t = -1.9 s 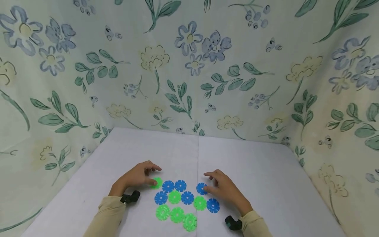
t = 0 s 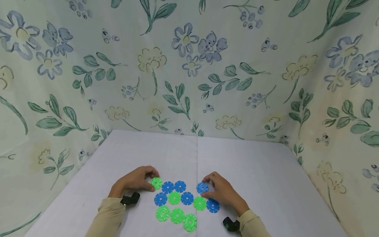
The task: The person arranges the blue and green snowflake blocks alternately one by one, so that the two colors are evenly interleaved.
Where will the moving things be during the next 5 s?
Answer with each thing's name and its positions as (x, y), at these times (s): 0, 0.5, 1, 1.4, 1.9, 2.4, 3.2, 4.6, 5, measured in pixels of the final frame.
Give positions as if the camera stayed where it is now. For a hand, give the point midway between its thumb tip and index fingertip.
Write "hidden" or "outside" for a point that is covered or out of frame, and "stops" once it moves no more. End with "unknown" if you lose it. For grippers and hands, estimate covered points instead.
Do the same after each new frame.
green snowflake block: (156, 183) (157, 182) (158, 179) (159, 177) (158, 171) (161, 162) (168, 158) (169, 162) (170, 162)
blue snowflake block: (203, 188) (202, 188) (202, 188) (201, 188) (202, 185) (203, 176) (192, 159) (180, 162) (181, 163)
left hand: (159, 185) (160, 184) (161, 179) (161, 176) (160, 170) (163, 162) (169, 158) (171, 161) (171, 163)
right hand: (205, 190) (204, 190) (204, 190) (204, 189) (205, 187) (207, 177) (196, 159) (184, 163) (184, 163)

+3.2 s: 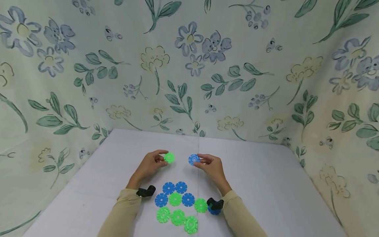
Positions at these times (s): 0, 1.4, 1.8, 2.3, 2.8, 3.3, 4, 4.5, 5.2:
blue snowflake block: (194, 159) (181, 163) stops
right hand: (198, 160) (185, 163) (185, 164) (186, 164) (186, 165) (186, 163) (195, 155) (199, 164) (204, 178)

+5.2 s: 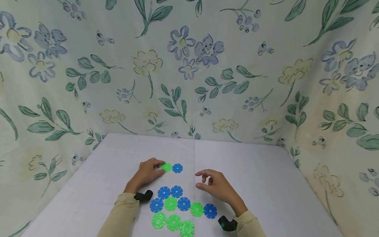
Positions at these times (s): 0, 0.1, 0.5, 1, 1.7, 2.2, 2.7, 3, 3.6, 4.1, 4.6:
right hand: (199, 181) (199, 182) (199, 190) (200, 200) (201, 211) stops

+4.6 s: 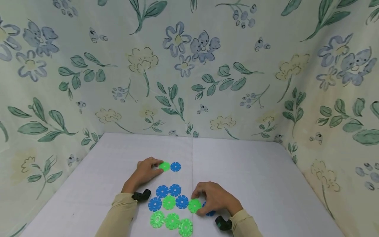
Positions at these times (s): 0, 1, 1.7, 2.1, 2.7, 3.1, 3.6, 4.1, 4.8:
green snowflake block: (195, 206) (194, 201) (196, 192) (198, 185) (194, 174) (191, 171) (188, 166) stops
right hand: (197, 207) (197, 202) (199, 194) (200, 188) (197, 176) (194, 173) (191, 167) stops

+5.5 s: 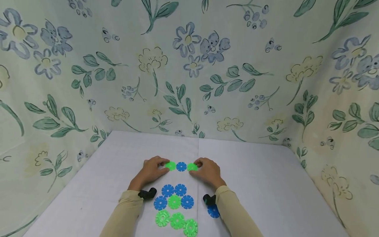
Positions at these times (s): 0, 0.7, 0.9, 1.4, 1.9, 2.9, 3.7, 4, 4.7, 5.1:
right hand: (195, 169) (195, 169) (196, 169) (196, 169) (199, 170) (201, 187) (214, 208) (215, 212) stops

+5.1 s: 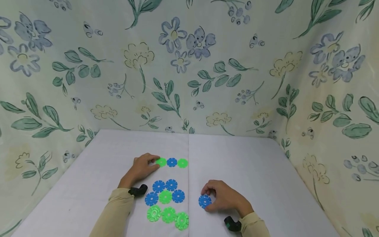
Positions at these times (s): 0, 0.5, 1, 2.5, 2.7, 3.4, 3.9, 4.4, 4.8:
blue snowflake block: (205, 201) (205, 202) (205, 202) (204, 200) (203, 199) (202, 190) (202, 177) (200, 167) (197, 162)
right hand: (206, 204) (206, 204) (206, 204) (204, 203) (203, 201) (204, 192) (204, 179) (202, 168) (198, 164)

